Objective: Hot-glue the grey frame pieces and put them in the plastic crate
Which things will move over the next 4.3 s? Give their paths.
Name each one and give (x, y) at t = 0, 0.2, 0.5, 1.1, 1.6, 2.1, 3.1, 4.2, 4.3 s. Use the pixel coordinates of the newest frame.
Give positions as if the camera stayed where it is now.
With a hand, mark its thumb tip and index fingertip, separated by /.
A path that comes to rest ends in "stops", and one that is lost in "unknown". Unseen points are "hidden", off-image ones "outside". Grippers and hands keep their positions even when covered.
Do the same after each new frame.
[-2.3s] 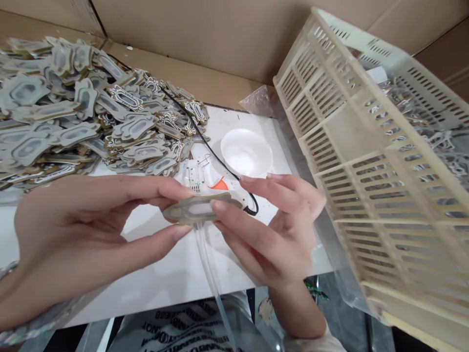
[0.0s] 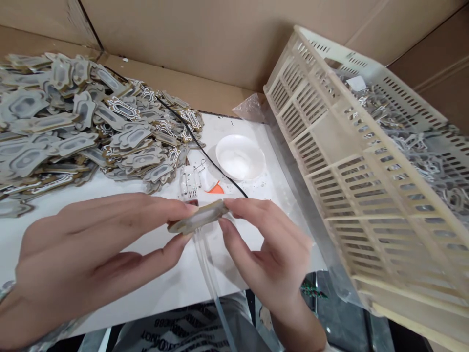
grey frame piece with translucent insert: (199, 217) (199, 218) (200, 218) (223, 258) (161, 239) outside hidden hidden hidden
left hand: (177, 231)/(189, 210) (181, 230)/(200, 207) (182, 228)/(198, 215) (203, 261)/(204, 228) (146, 271)/(140, 213) outside outside (220, 297)/(231, 306) (219, 306)/(230, 321)
right hand: (227, 219)/(222, 211) (228, 216)/(220, 212) (229, 223)/(221, 216) (256, 276)/(261, 280) (337, 349)/(301, 289) (308, 303)/(289, 288) unknown

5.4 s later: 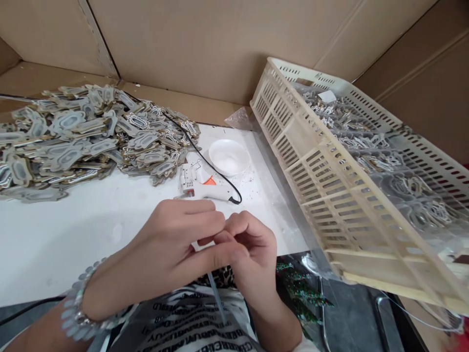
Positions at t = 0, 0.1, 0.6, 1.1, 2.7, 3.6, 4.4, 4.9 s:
white hot glue gun: (205, 187) (205, 187) (205, 187) (201, 188) (229, 161) hidden (232, 164) (233, 166)
grey frame piece with translucent insert: (180, 203) (180, 203) (180, 203) (180, 203) (182, 198) (200, 192) (205, 193) (204, 193)
left hand: (243, 236)/(201, 253) (233, 224)/(201, 253) (225, 218)/(192, 252) (113, 151)/(91, 192) (183, 200)/(182, 198) (197, 194)/(202, 180) (188, 205)/(202, 201) (200, 196)/(190, 195)
right hand: (216, 229)/(227, 250) (218, 228)/(232, 254) (214, 229)/(227, 255) (223, 200)/(212, 183) (226, 188)/(225, 163) unknown

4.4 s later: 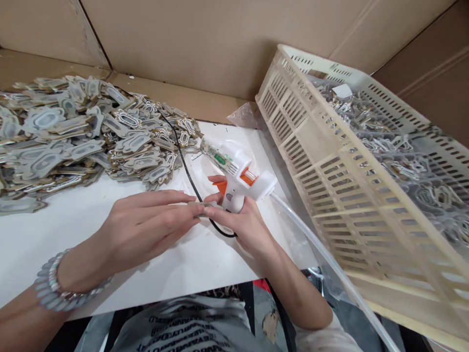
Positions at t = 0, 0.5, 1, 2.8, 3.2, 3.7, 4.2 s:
white hot glue gun: (236, 174) (236, 175) (236, 175) (229, 178) (237, 194) (213, 218) (211, 219)
grey frame piece with translucent insert: (204, 208) (202, 209) (207, 208) (196, 208) (143, 167) (136, 171) (136, 173)
left hand: (183, 221)/(200, 215) (197, 213)/(185, 211) (196, 216)/(204, 217) (200, 212)/(196, 201) (145, 170)/(138, 160) (143, 172)/(135, 163) (142, 174)/(136, 166)
right hand: (199, 211)/(207, 181) (201, 212)/(206, 191) (196, 211)/(203, 185) (202, 208)/(210, 199) (211, 214)/(216, 205) (203, 228)/(200, 219) (203, 227)/(201, 220)

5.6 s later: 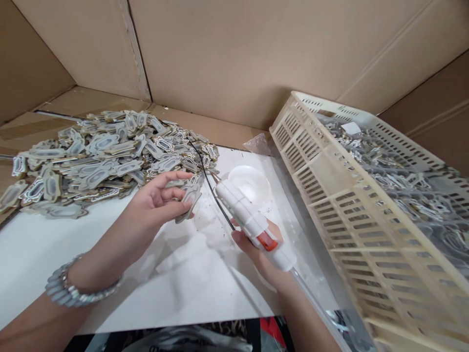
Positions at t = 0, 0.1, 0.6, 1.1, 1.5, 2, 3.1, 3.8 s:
white hot glue gun: (253, 222) (258, 221) (232, 242) (230, 242) (230, 241) (232, 240) (218, 220) (223, 222)
grey frame piece with translucent insert: (189, 198) (189, 199) (174, 185) (173, 186) (174, 187) (170, 184) (151, 143) hidden
left hand: (196, 202)/(191, 178) (196, 201)/(192, 173) (180, 187)/(173, 169) (177, 188)/(172, 169) (177, 188)/(173, 170) (175, 187)/(170, 167) (157, 148)/(154, 144) (137, 170)/(155, 153)
right hand: (232, 231)/(234, 232) (234, 230)/(235, 230) (225, 249)/(226, 246) (226, 250)/(224, 247) (227, 249)/(224, 247) (226, 246)/(225, 245) (230, 233)/(225, 217) (247, 245)/(241, 229)

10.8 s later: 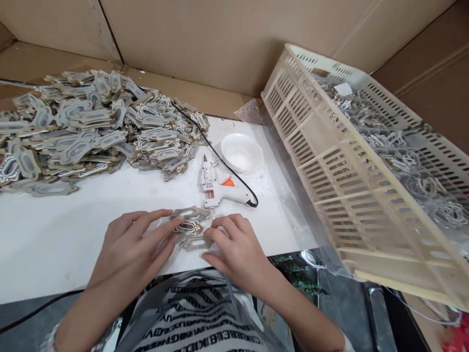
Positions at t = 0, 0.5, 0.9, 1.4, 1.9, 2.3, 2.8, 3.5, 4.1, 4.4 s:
open grey frame piece: (188, 228) (176, 231) (162, 229) (172, 229) (163, 230) stops
open grey frame piece: (195, 242) (195, 244) (195, 244) (198, 251) (192, 256) (184, 249) (188, 249) (193, 249) (183, 250) (190, 248)
translucent plastic insert: hidden hidden hidden hidden (121, 227) (103, 227) (86, 274) (90, 272) (94, 269) (93, 264)
left hand: (172, 235)/(182, 220) (166, 229)/(171, 234) (148, 237)/(159, 235) (164, 243)/(172, 235) (104, 229)/(108, 217) (101, 235)/(110, 226) (113, 283)/(121, 259) (110, 261)/(114, 234) (105, 288)/(125, 273) (108, 284)/(130, 268)
right hand: (200, 254)/(203, 237) (205, 221)/(204, 221) (203, 223)/(204, 223) (205, 230)/(207, 232) (185, 257)/(190, 235) (180, 243)/(184, 231) (152, 262)/(153, 243) (137, 297)/(136, 288) (178, 253)/(168, 260) (191, 253)/(189, 259)

